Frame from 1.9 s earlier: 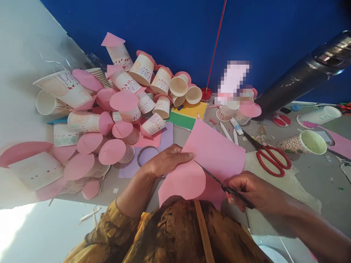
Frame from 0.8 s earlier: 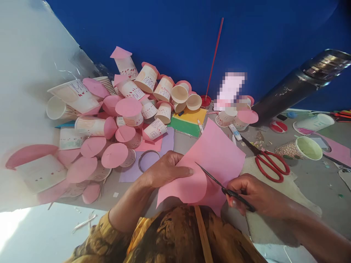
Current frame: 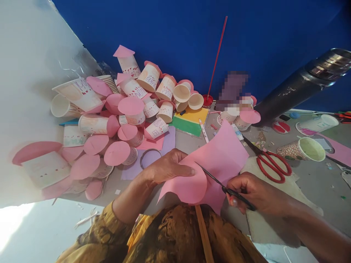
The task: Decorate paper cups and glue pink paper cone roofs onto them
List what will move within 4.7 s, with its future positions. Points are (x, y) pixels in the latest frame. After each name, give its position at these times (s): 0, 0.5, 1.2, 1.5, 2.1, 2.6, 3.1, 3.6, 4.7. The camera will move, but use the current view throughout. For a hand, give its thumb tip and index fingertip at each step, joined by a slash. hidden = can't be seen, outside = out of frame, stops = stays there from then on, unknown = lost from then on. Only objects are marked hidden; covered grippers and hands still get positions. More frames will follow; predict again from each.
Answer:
black-handled scissors: (224, 188) (225, 188) (225, 186) (229, 178) (218, 174) (218, 172) (220, 174) (220, 177) (220, 180)
pink paper sheet: (217, 161) (218, 164) (220, 166) (222, 157) (228, 154) stops
left hand: (199, 173)/(197, 175) (199, 176)/(199, 177) (198, 176)/(198, 177) (172, 159)/(182, 157) (195, 149)/(191, 155) (193, 151)/(188, 164) (194, 152)/(190, 163) (193, 155)/(186, 162) (193, 160)/(187, 161)
right hand: (223, 203)/(238, 208) (225, 201)/(239, 209) (226, 199)/(239, 207) (235, 189)/(238, 200) (224, 182)/(218, 195) (223, 177)/(217, 192) (224, 181)/(222, 195) (224, 186)/(222, 198) (221, 189)/(224, 199)

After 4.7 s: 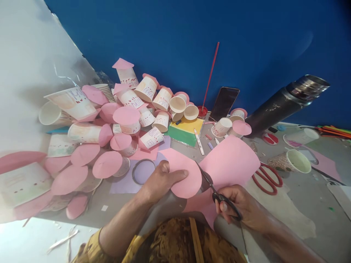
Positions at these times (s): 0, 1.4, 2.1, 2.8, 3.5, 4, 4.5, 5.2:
pink paper sheet: (225, 169) (211, 173) stops
pink paper circle: (185, 175) (184, 183) (184, 184) (182, 186) (182, 186) (182, 186) (183, 186) (182, 190)
left hand: (188, 173)/(182, 174) (190, 183)/(187, 182) (191, 183)/(187, 184) (187, 181)/(176, 188) (187, 179)/(178, 187) (188, 178)/(183, 187) (189, 179)/(182, 188) (188, 182)/(178, 191)
right hand: (217, 204)/(220, 215) (220, 210)/(227, 219) (221, 211)/(226, 220) (220, 212)/(227, 221) (219, 212)/(229, 222) (220, 211)/(227, 223) (219, 212)/(227, 223) (219, 214)/(228, 221)

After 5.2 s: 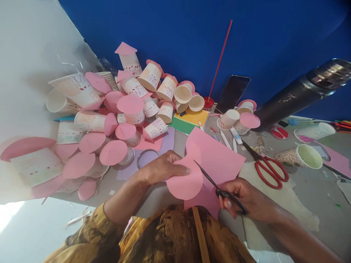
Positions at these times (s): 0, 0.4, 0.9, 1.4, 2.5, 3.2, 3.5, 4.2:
black-handled scissors: (218, 189) (219, 191) (218, 192) (217, 193) (216, 198) (213, 164) (223, 152) (210, 168)
pink paper sheet: (214, 166) (213, 165) (213, 165) (212, 165) (207, 184) stops
pink paper circle: (185, 179) (184, 181) (183, 184) (182, 189) (179, 199) (195, 174) (202, 155) (190, 160)
left hand: (192, 172)/(181, 180) (191, 175)/(178, 180) (190, 178)/(174, 179) (192, 184)/(171, 177) (193, 198)/(171, 191) (202, 171)/(193, 176) (204, 154)/(201, 159) (192, 151)/(189, 157)
right hand: (221, 203)/(230, 210) (219, 204)/(232, 212) (219, 205)/(231, 213) (217, 208)/(231, 214) (215, 213)/(233, 219) (200, 177)/(211, 177) (206, 161)/(212, 165) (214, 178)/(210, 183)

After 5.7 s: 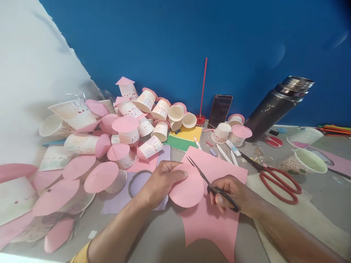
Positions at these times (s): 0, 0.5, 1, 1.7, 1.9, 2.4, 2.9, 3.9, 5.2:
black-handled scissors: (211, 187) (211, 187) (212, 184) (211, 185) (212, 180) (211, 183) (211, 185) (216, 177) (207, 185)
pink paper circle: (186, 186) (185, 185) (184, 177) (185, 177) (187, 176) (187, 176) (186, 178) (196, 183) (183, 176)
left hand: (190, 174)/(187, 184) (190, 173)/(186, 182) (186, 166)/(184, 175) (187, 165)/(184, 175) (188, 167)/(184, 174) (188, 168)/(184, 174) (187, 169)/(184, 175) (199, 176)/(202, 179) (187, 164)/(189, 169)
right hand: (214, 200)/(218, 206) (211, 197)/(219, 205) (215, 194)/(218, 207) (211, 196)/(219, 205) (212, 190)/(217, 201) (213, 193)/(216, 204) (211, 196)/(219, 205) (205, 190)/(213, 197) (208, 196)/(214, 207)

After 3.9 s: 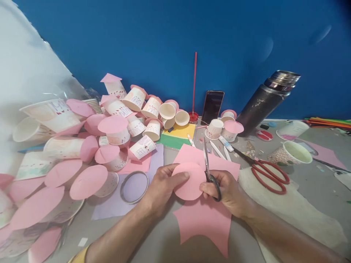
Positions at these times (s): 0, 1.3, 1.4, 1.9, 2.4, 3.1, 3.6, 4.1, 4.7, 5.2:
black-handled scissors: (208, 174) (200, 183) (200, 183) (200, 185) (200, 186) (201, 187) (201, 177) (200, 180) (210, 167) (216, 164)
pink paper circle: (189, 181) (175, 175) (175, 175) (172, 176) (172, 178) (170, 179) (172, 173) (177, 174) (178, 170) (195, 178)
left hand: (191, 174)/(194, 177) (178, 163)/(181, 168) (178, 163)/(179, 169) (176, 164)/(176, 171) (179, 167)/(177, 176) (177, 167)/(175, 176) (175, 160)/(175, 161) (179, 162)/(180, 159) (180, 160)/(181, 156) (181, 179)/(187, 151)
right hand: (198, 188)/(206, 194) (200, 194)/(208, 204) (199, 194)/(207, 204) (199, 198)/(207, 206) (199, 200)/(208, 206) (197, 199)/(214, 206) (199, 184)/(203, 198) (201, 187)/(202, 202) (199, 183)/(199, 180) (204, 177)/(214, 179)

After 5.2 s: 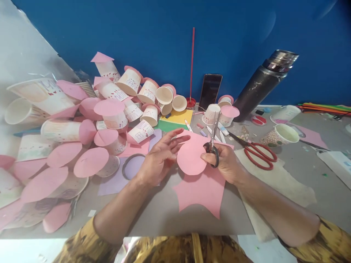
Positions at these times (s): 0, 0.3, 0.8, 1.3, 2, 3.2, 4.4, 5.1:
black-handled scissors: (212, 144) (217, 140) (210, 141) (199, 156) (199, 158) (208, 146) (209, 155) (207, 153)
pink paper circle: (192, 157) (196, 154) (180, 150) (175, 146) (174, 151) (180, 147) (189, 158) (189, 158)
left hand: (179, 156)/(184, 133) (184, 160)/(191, 137) (184, 146)/(184, 144) (176, 140)/(175, 131) (177, 146)/(177, 136) (183, 145)/(183, 142) (197, 161)/(196, 157) (196, 159)/(193, 163)
right hand: (200, 155)/(210, 157) (204, 152)/(210, 152) (206, 143)/(201, 156) (199, 160)/(196, 174) (200, 165)/(201, 178) (200, 155)/(197, 158) (198, 161)/(204, 158) (196, 161)/(200, 154)

